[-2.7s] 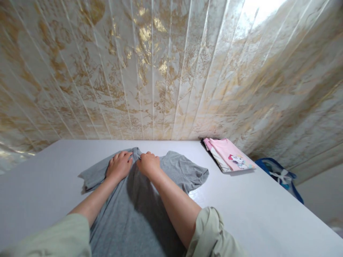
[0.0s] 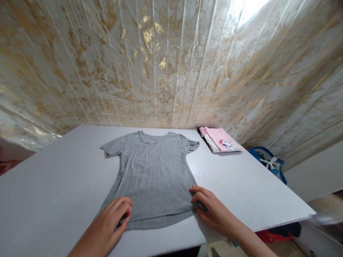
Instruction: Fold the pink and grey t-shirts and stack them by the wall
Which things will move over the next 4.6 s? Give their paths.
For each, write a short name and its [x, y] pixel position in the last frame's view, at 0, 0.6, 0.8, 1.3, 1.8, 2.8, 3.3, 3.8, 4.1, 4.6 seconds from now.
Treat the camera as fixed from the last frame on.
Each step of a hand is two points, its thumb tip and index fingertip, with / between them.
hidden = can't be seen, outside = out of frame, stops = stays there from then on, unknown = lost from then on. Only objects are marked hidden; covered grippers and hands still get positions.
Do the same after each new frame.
grey t-shirt: [152, 170] [152, 169] [152, 168] [153, 169] [153, 167] [154, 164] [155, 157] [153, 154] [155, 153] [156, 148]
left hand: [128, 215]/[128, 219] [138, 211]/[138, 216] [141, 217]/[140, 217] [145, 218]/[144, 217] [143, 210]/[146, 215] [141, 143]/[140, 138] [142, 135]/[141, 132] [140, 173]/[139, 170] [133, 160]/[137, 159] [147, 167]/[159, 161]
right hand: [204, 210]/[193, 205] [196, 211]/[188, 205] [198, 206]/[192, 206] [190, 211]/[182, 208] [179, 212]/[175, 210] [173, 147]/[175, 141] [173, 139]/[175, 135] [174, 146]/[174, 144] [184, 167]/[178, 164] [172, 170]/[162, 164]

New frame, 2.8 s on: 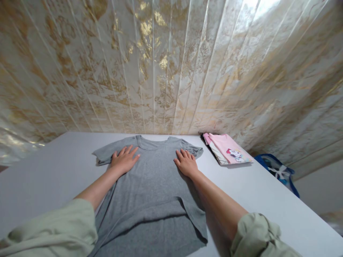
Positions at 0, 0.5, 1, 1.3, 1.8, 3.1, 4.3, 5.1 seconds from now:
grey t-shirt: [153, 178] [154, 170] [152, 169] [154, 168] [155, 162] [153, 174] [154, 176] [154, 181]
left hand: [138, 155]/[137, 148] [139, 145]/[138, 140] [135, 197]/[134, 193] [126, 183]/[132, 180] [144, 190]/[159, 181] [124, 213]/[129, 208] [96, 238]/[99, 228] outside/[88, 253]
right hand: [175, 159]/[177, 151] [174, 149]/[176, 143] [177, 159]/[176, 156] [189, 187]/[182, 182] [176, 193]/[163, 184] [190, 204]/[184, 198] [211, 212]/[199, 205] [228, 225]/[217, 225]

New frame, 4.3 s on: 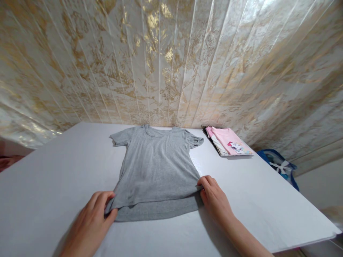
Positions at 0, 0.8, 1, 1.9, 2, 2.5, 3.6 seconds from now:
left hand: [111, 205]/[113, 198] [97, 222]/[105, 217] [125, 205]/[132, 192] [153, 156]/[155, 158] [158, 155]/[160, 153] [163, 161]/[163, 152] [164, 161]/[164, 151]
right hand: [208, 193]/[198, 187] [223, 203]/[213, 203] [212, 186]/[202, 183] [180, 188]/[175, 174] [188, 180]/[183, 169] [200, 179]/[200, 181] [195, 171]/[197, 170]

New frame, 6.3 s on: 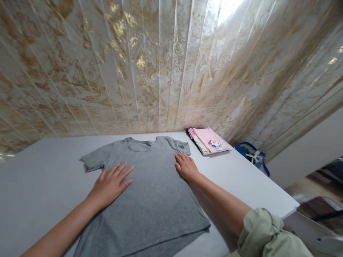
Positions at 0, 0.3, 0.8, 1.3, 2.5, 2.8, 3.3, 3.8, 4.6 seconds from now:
grey t-shirt: [144, 181] [141, 181] [143, 176] [146, 171] [146, 171] [147, 170] [147, 169] [144, 173] [146, 172]
left hand: [128, 180]/[131, 168] [124, 166]/[127, 162] [138, 155]/[138, 152] [150, 138]/[150, 137] [158, 141]/[158, 138] [159, 142]/[158, 138] [159, 142]/[157, 137] [123, 140]/[121, 138] [137, 146]/[131, 142]
right hand: [177, 163]/[176, 155] [160, 167]/[159, 160] [162, 186]/[158, 173] [161, 186]/[157, 171] [180, 146]/[182, 145] [191, 145]/[192, 145] [165, 154]/[167, 145] [165, 156]/[166, 148] [165, 156]/[166, 148]

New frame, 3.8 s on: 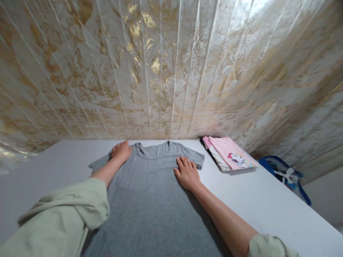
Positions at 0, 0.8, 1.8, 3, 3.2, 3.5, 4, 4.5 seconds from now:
grey t-shirt: [152, 188] [154, 186] [147, 192] [151, 197] stops
left hand: [132, 147]/[131, 144] [146, 154]/[141, 148] [135, 176]/[128, 165] [155, 174]/[156, 165] [155, 175]/[155, 164] [156, 175]/[156, 164] [158, 183]/[161, 170] [131, 225]/[133, 215]
right hand: [176, 168]/[177, 158] [176, 169]/[177, 159] [160, 173]/[163, 161] [169, 200]/[167, 193] [181, 218]/[178, 211] [154, 229]/[151, 206] [167, 200]/[164, 190] [166, 186]/[164, 173]

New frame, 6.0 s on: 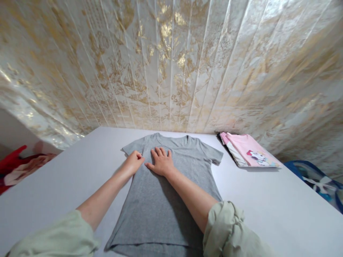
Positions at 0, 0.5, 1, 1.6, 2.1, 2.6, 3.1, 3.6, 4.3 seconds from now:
left hand: [144, 159]/[142, 158] [140, 181]/[141, 167] [135, 191]/[137, 176] [124, 204]/[131, 191] [163, 170]/[165, 160] [164, 173]/[165, 161] [186, 178]/[184, 164] [186, 182]/[188, 170] [186, 160]/[186, 151]

